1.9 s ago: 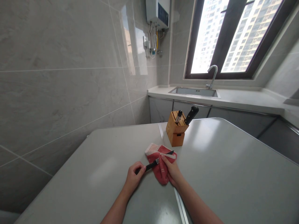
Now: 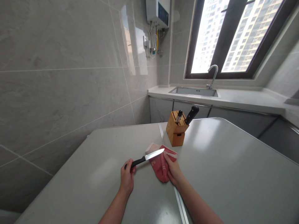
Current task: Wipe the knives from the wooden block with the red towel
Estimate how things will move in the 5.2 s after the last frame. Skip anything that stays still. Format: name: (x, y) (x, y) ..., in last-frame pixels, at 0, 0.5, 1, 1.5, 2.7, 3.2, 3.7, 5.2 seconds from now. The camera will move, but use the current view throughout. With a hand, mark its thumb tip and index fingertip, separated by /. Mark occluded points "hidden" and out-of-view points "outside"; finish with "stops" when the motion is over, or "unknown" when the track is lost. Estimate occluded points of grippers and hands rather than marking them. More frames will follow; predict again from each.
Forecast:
small black-handled knife: (145, 159) (150, 158) (154, 159) (158, 161) (158, 161) (155, 157) (158, 161) (158, 161)
left hand: (133, 159)/(134, 164) (139, 160)/(140, 168) (143, 163)/(143, 170) (152, 171)/(151, 174) (150, 169)/(150, 175) (149, 167)/(149, 173) (151, 170)/(152, 174) (150, 168)/(149, 175)
right hand: (165, 153)/(164, 151) (162, 156)/(161, 153) (157, 163)/(157, 157) (158, 162)/(158, 156) (159, 160)/(158, 154) stops

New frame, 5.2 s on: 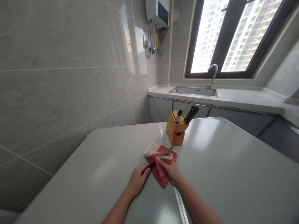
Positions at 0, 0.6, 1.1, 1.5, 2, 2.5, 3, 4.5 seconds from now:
small black-handled knife: (158, 161) (153, 156) (159, 161) (157, 160) (147, 153) (153, 156) (158, 161) (161, 159)
left hand: (150, 168)/(149, 174) (148, 165)/(147, 173) (151, 169)/(150, 175) (150, 168)/(149, 175) (144, 162)/(144, 171) (148, 166)/(147, 174) stops

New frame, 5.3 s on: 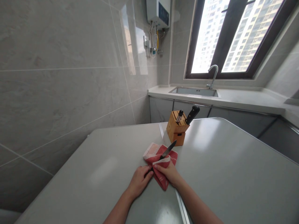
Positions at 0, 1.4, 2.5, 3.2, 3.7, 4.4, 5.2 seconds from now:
left hand: (154, 171)/(154, 175) (151, 169)/(151, 176) (149, 166)/(150, 176) (151, 168)/(149, 176) (154, 171)/(150, 174) (154, 172)/(148, 175) (154, 173)/(148, 177)
right hand: (156, 165)/(157, 158) (157, 162)/(157, 156) (156, 165)/(157, 159) (157, 162)/(157, 157) (158, 161)/(158, 158) (160, 159)/(158, 156) (162, 157)/(159, 156)

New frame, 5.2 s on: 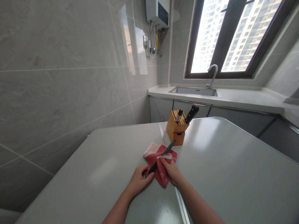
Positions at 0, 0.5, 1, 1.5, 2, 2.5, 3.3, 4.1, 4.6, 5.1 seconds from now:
left hand: (154, 173)/(148, 176) (153, 170)/(150, 175) (153, 171)/(152, 175) (153, 172)/(154, 174) (154, 172)/(155, 175) (156, 174)/(154, 176) stops
right hand: (161, 156)/(159, 156) (161, 156)/(159, 155) (160, 158)/(159, 155) (156, 165)/(156, 157) (154, 170)/(155, 159) (157, 163)/(157, 156) (164, 153)/(161, 154) (158, 161)/(158, 154) (154, 169)/(155, 158) (154, 172)/(155, 157)

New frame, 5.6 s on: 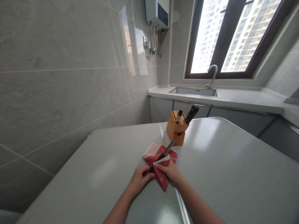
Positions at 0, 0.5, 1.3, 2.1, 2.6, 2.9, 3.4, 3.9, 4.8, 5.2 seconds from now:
left hand: (155, 174)/(151, 176) (148, 166)/(151, 177) (151, 168)/(150, 177) (155, 172)/(150, 174) (153, 171)/(147, 175) (153, 170)/(151, 176) (156, 174)/(159, 169) (155, 172)/(156, 172) stops
right hand: (156, 165)/(157, 156) (157, 165)/(157, 159) (156, 165)/(156, 159) (155, 167)/(156, 159) (158, 162)/(158, 156) (159, 160)/(159, 155) (156, 165)/(156, 158) (155, 169)/(155, 158) (160, 159)/(159, 154) (159, 160)/(159, 155)

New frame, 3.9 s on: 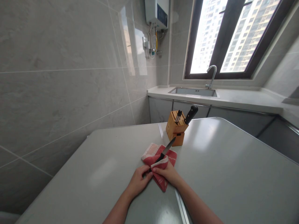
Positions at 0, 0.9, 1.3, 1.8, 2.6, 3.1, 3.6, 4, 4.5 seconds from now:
small black-handled knife: (161, 156) (161, 158) (161, 158) (161, 156) (160, 156) (161, 156) (153, 159) (137, 141) (152, 119)
red towel with white stripes: (160, 166) (160, 164) (160, 165) (159, 166) (159, 166) (160, 165) (161, 165) (162, 164) (162, 159)
left hand: (154, 173)/(155, 173) (154, 173)/(155, 175) (154, 172)/(155, 174) (155, 175)/(155, 176) (156, 176)/(153, 175) (154, 173)/(152, 174) (138, 164)/(139, 171) (118, 149)/(122, 152) (134, 122)/(135, 124)
right hand: (154, 170)/(155, 159) (159, 159)/(159, 154) (158, 160)/(158, 156) (154, 168)/(155, 159) (153, 173)/(153, 162) (154, 168)/(154, 159) (158, 162)/(157, 155) stops

